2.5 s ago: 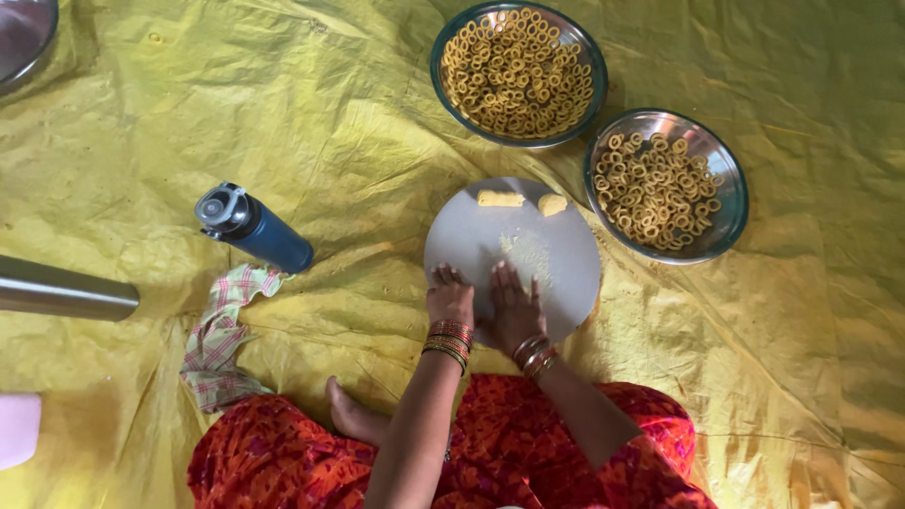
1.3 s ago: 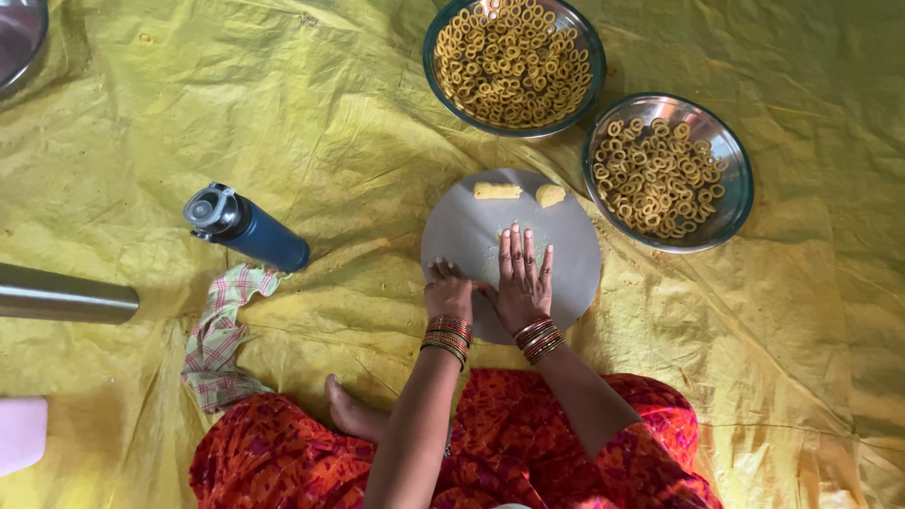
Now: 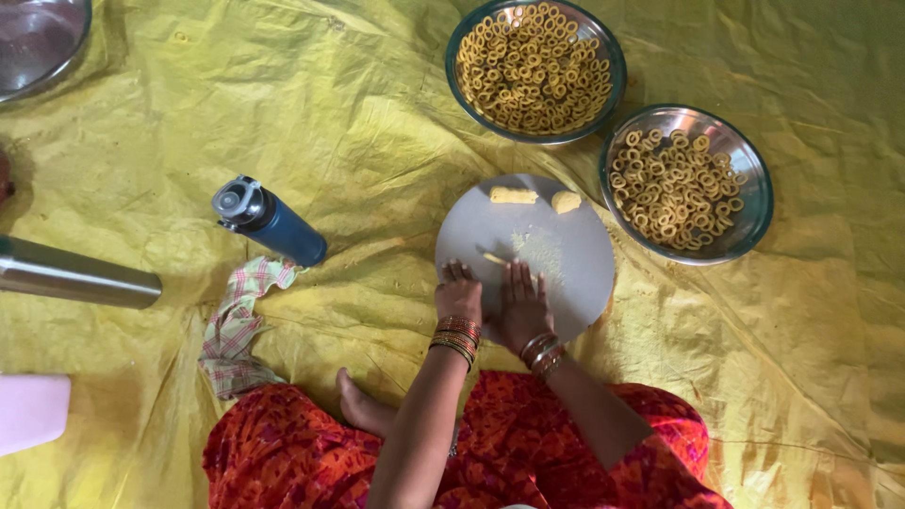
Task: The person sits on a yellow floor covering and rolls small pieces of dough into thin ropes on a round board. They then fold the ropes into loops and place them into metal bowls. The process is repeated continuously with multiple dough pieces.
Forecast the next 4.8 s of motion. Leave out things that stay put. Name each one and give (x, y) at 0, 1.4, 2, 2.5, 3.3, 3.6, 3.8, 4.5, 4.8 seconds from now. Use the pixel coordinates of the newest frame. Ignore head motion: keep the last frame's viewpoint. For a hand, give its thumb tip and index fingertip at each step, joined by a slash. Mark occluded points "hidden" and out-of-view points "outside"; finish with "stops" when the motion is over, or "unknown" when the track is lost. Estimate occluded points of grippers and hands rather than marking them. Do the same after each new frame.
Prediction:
thin dough rope: (499, 262) (502, 270) (514, 275) (504, 247) (494, 260) (517, 247) (501, 261) (523, 249) (535, 253)
left hand: (468, 287)/(461, 262) (468, 294)/(460, 266) (465, 306)/(457, 263) (465, 282)/(461, 266) (469, 287)/(460, 262) (465, 284)/(460, 261) (472, 301)/(460, 265) (465, 294)/(460, 266) (463, 287)/(458, 262)
right hand: (489, 312)/(510, 264) (485, 335)/(515, 287) (550, 277)/(552, 280) (496, 281)/(514, 241) (484, 308)/(506, 265) (502, 274)/(536, 238) (488, 307)/(513, 264) (509, 278)/(540, 239) (539, 276)/(555, 250)

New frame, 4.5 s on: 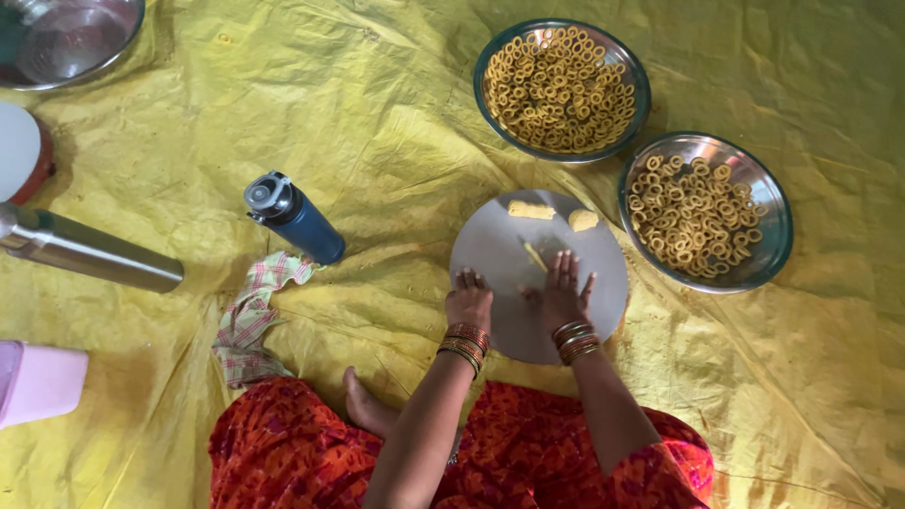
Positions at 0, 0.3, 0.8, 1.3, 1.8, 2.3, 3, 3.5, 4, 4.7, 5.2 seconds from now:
thin dough rope: (540, 262) (552, 266) (550, 273) (565, 297) hidden hidden (539, 275) (542, 269) (540, 266) (516, 270) (515, 267)
right hand: (524, 289)/(559, 253) (555, 289)/(573, 265) (560, 292)/(563, 288) (572, 275)/(593, 263) (513, 302)/(546, 264) (515, 297)/(543, 261) (520, 301)/(554, 262) (522, 293)/(559, 257) (517, 293)/(554, 254) (501, 315)/(518, 275) (497, 314)/(517, 275)

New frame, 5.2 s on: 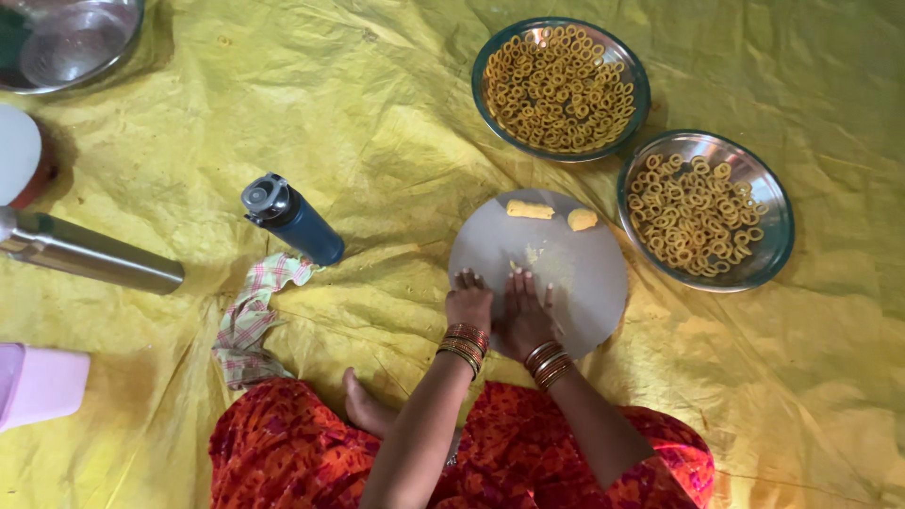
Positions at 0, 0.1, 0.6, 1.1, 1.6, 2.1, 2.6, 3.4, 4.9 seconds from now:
thin dough rope: (513, 266) (526, 258) (526, 257) (529, 263) (526, 262) (524, 260) (528, 258) (551, 259) (550, 265)
right hand: (496, 313)/(516, 274) (507, 297)/(529, 259) (509, 299)/(529, 258) (509, 309)/(539, 272) (510, 309)/(535, 269) (504, 308)/(532, 269) (514, 298)/(537, 260) (521, 296)/(564, 265) (526, 300)/(569, 267)

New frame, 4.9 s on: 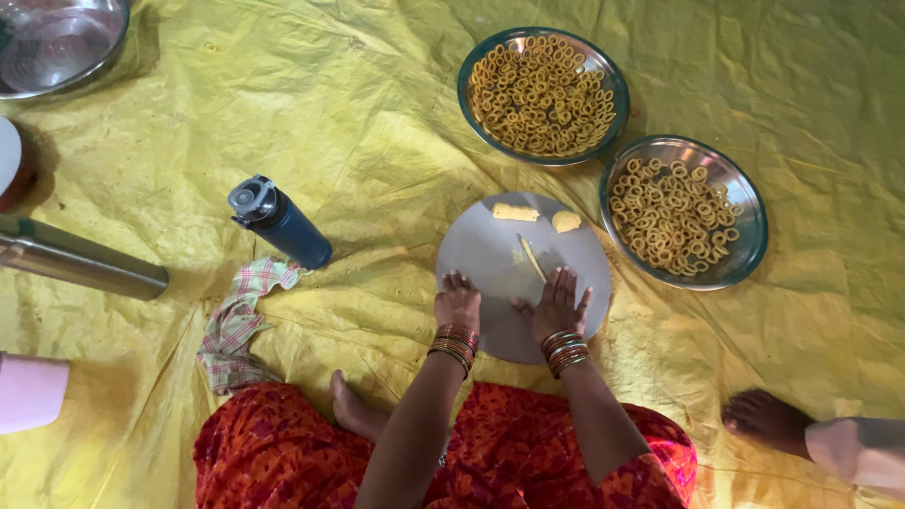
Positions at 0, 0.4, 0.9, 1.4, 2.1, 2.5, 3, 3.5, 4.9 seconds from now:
right hand: (514, 300)/(556, 268) (514, 297)/(554, 267) (509, 299)/(547, 265) (508, 294)/(545, 261) (505, 301)/(537, 264) (511, 289)/(551, 259) (510, 292)/(549, 259) (511, 291)/(548, 259) (533, 276)/(564, 250)

